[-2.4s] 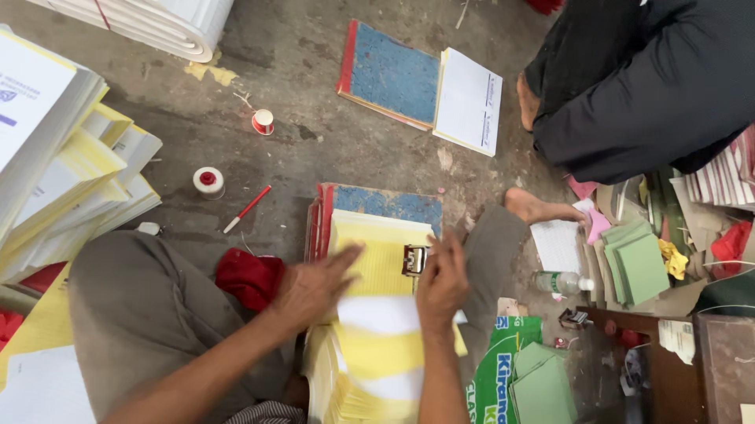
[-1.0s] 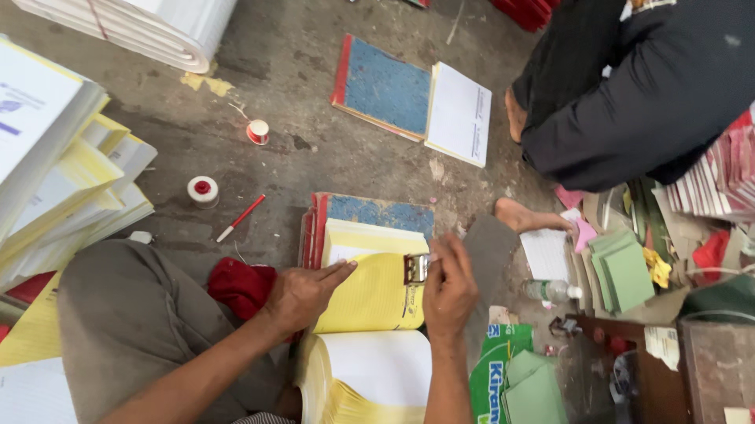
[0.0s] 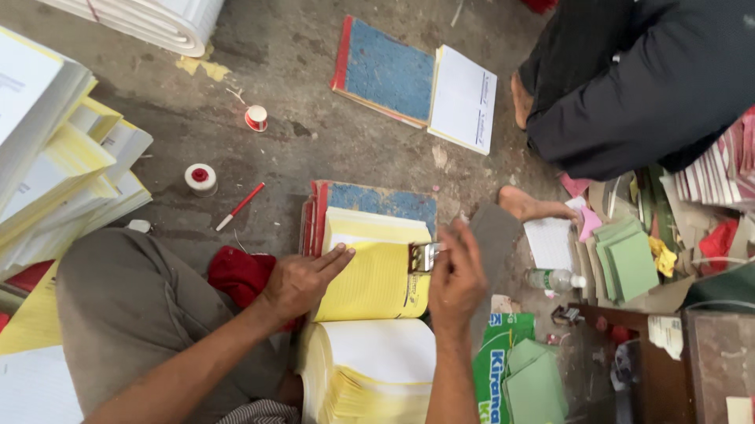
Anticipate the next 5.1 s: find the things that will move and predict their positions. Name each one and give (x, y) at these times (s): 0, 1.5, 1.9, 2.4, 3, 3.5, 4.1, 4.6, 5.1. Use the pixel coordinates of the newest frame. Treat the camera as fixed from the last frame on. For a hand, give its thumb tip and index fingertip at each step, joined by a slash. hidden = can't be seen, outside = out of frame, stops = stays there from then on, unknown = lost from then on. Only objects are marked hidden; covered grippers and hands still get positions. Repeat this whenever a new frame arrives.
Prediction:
metal numbering stamp: (425, 257) (426, 245) (425, 250) (433, 251) (434, 240) (415, 270) stops
stack of yellow and white printed pages: (374, 313) (373, 310) (373, 308) (374, 314) (366, 308) (375, 313) (388, 307) (387, 309) (385, 302)
left hand: (338, 272)/(354, 251) (351, 295)/(367, 274) (323, 262)/(345, 240) (327, 278)/(351, 260) (325, 272)/(346, 255) (346, 261)/(347, 241) (342, 241)/(333, 207) (353, 216)/(332, 212) (359, 225)/(347, 239)
right hand: (446, 252)/(443, 234) (452, 247)/(449, 229) (449, 248)/(446, 230) (460, 239)/(457, 222) (461, 243)/(459, 228) (427, 265)/(440, 243) (354, 304)/(359, 291) (356, 307)/(357, 287) (351, 298)/(351, 292)

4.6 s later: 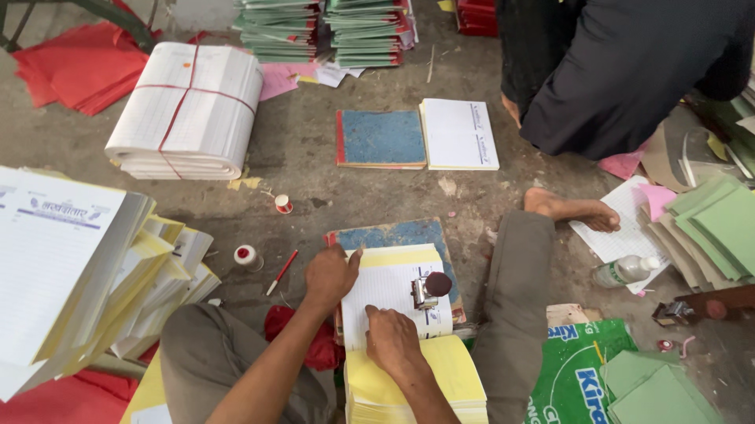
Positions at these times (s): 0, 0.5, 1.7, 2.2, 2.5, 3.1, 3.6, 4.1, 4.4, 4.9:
metal numbering stamp: (428, 290) (428, 290) (427, 294) (434, 285) (432, 270) (438, 254) (429, 269) (424, 270) (426, 257) (427, 261)
stack of yellow and white printed pages: (406, 333) (400, 325) (391, 338) (386, 325) stops
left hand: (358, 256)/(343, 258) (361, 261)/(358, 277) (346, 307)/(358, 281) (343, 306)/(355, 280) (342, 305)/(353, 280) (354, 314)/(367, 299) (344, 305)/(353, 279) (359, 311)/(365, 288) (350, 307)/(363, 293) (355, 317)/(368, 299)
right hand: (372, 334)/(371, 317) (366, 327)/(368, 322) (419, 278)/(417, 266) (424, 268)/(422, 257) (424, 246)/(420, 235) (430, 242)/(424, 230) (414, 247)/(409, 233) (413, 248)/(405, 231) (419, 242)/(413, 228) (418, 244)/(413, 230)

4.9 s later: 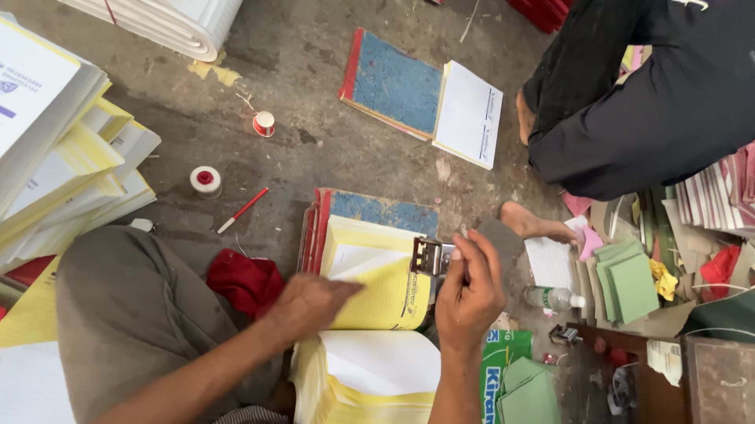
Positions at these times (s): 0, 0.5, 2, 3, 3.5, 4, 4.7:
metal numbering stamp: (431, 258) (434, 256) (432, 257) (424, 268) (423, 272) (425, 272) (432, 251)
left hand: (346, 303)/(365, 286) (349, 309)/(370, 294) (331, 288)/(353, 261) (358, 301)/(371, 275) (353, 295)/(369, 268) (357, 294)/(370, 267) (349, 292)/(369, 275)

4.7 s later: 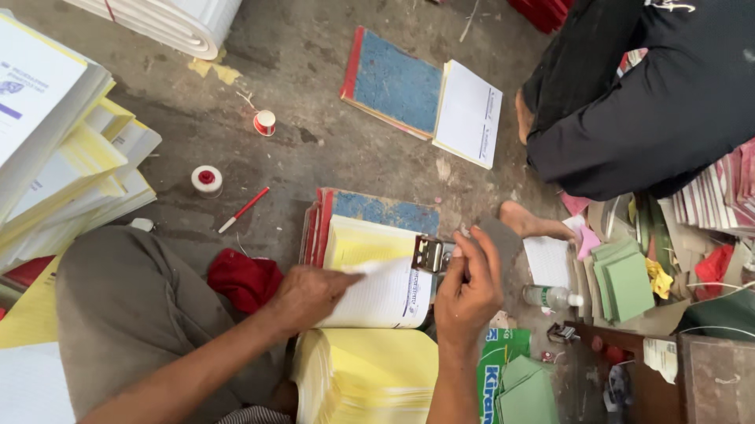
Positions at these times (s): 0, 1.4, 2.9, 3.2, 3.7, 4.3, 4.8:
metal numbering stamp: (432, 254) (434, 261) (429, 255) (425, 263) (434, 260) (425, 272) (424, 276)
left hand: (347, 294)/(367, 278) (342, 290)/(367, 269) (359, 310)/(376, 285) (335, 274)/(357, 252) (365, 322)/(382, 290) (361, 296)/(373, 270) (363, 302)/(376, 274)

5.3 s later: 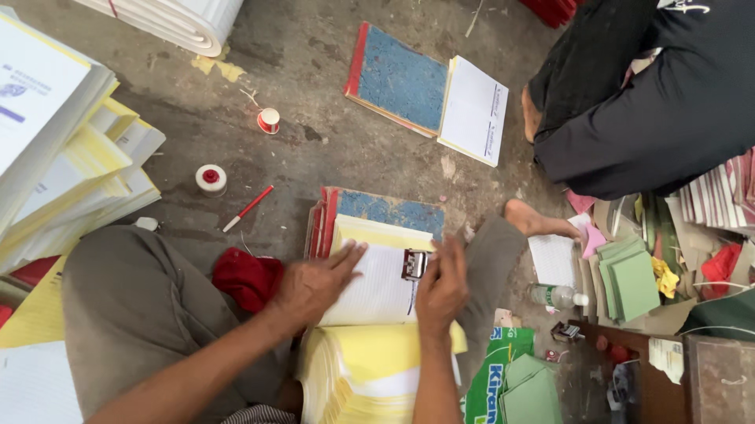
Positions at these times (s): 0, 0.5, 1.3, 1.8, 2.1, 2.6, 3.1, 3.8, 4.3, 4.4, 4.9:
metal numbering stamp: (416, 264) (414, 260) (438, 247) (417, 260) (429, 251) (424, 256) (423, 257) (422, 260) (434, 256) (429, 260) (423, 260)
left hand: (348, 287)/(365, 258) (350, 287)/(365, 258) (328, 279)/(354, 254) (331, 272)/(353, 250) (359, 324)/(378, 302) (354, 312)/(374, 286) (358, 316)/(375, 292) (332, 266)/(356, 243) (351, 330)/(379, 305) (352, 305)/(366, 274) (355, 300)/(370, 267)
right hand: (440, 248)/(438, 231) (437, 247)/(439, 227) (466, 232)/(465, 217) (441, 249)/(438, 231) (456, 249)/(455, 234) (452, 253)/(449, 236) (450, 250)/(448, 233) (445, 251)/(442, 233) (461, 246)/(460, 230) (453, 250)/(452, 232) (449, 253)/(448, 233)

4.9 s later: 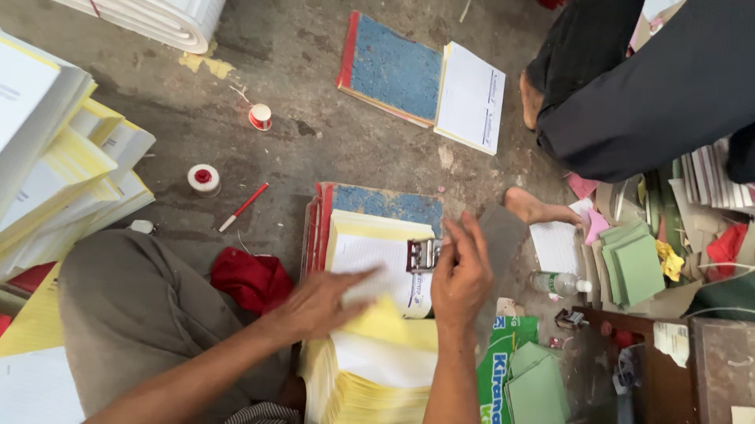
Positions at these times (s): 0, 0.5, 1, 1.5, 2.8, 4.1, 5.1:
metal numbering stamp: (423, 256) (426, 257) (425, 258) (425, 255) (439, 255) (425, 253) (437, 258)
left hand: (357, 297)/(371, 264) (357, 320)/(381, 293) (362, 302)/(376, 272) (364, 311)/(379, 285) (353, 285)/(366, 256) (334, 269)/(354, 247) (350, 313)/(373, 291)
right hand: (450, 248)/(448, 228) (452, 249)/(450, 231) (450, 248)/(448, 231) (448, 244)/(446, 225) (466, 243)/(464, 229) (447, 246)/(445, 229) (465, 243)/(465, 227)

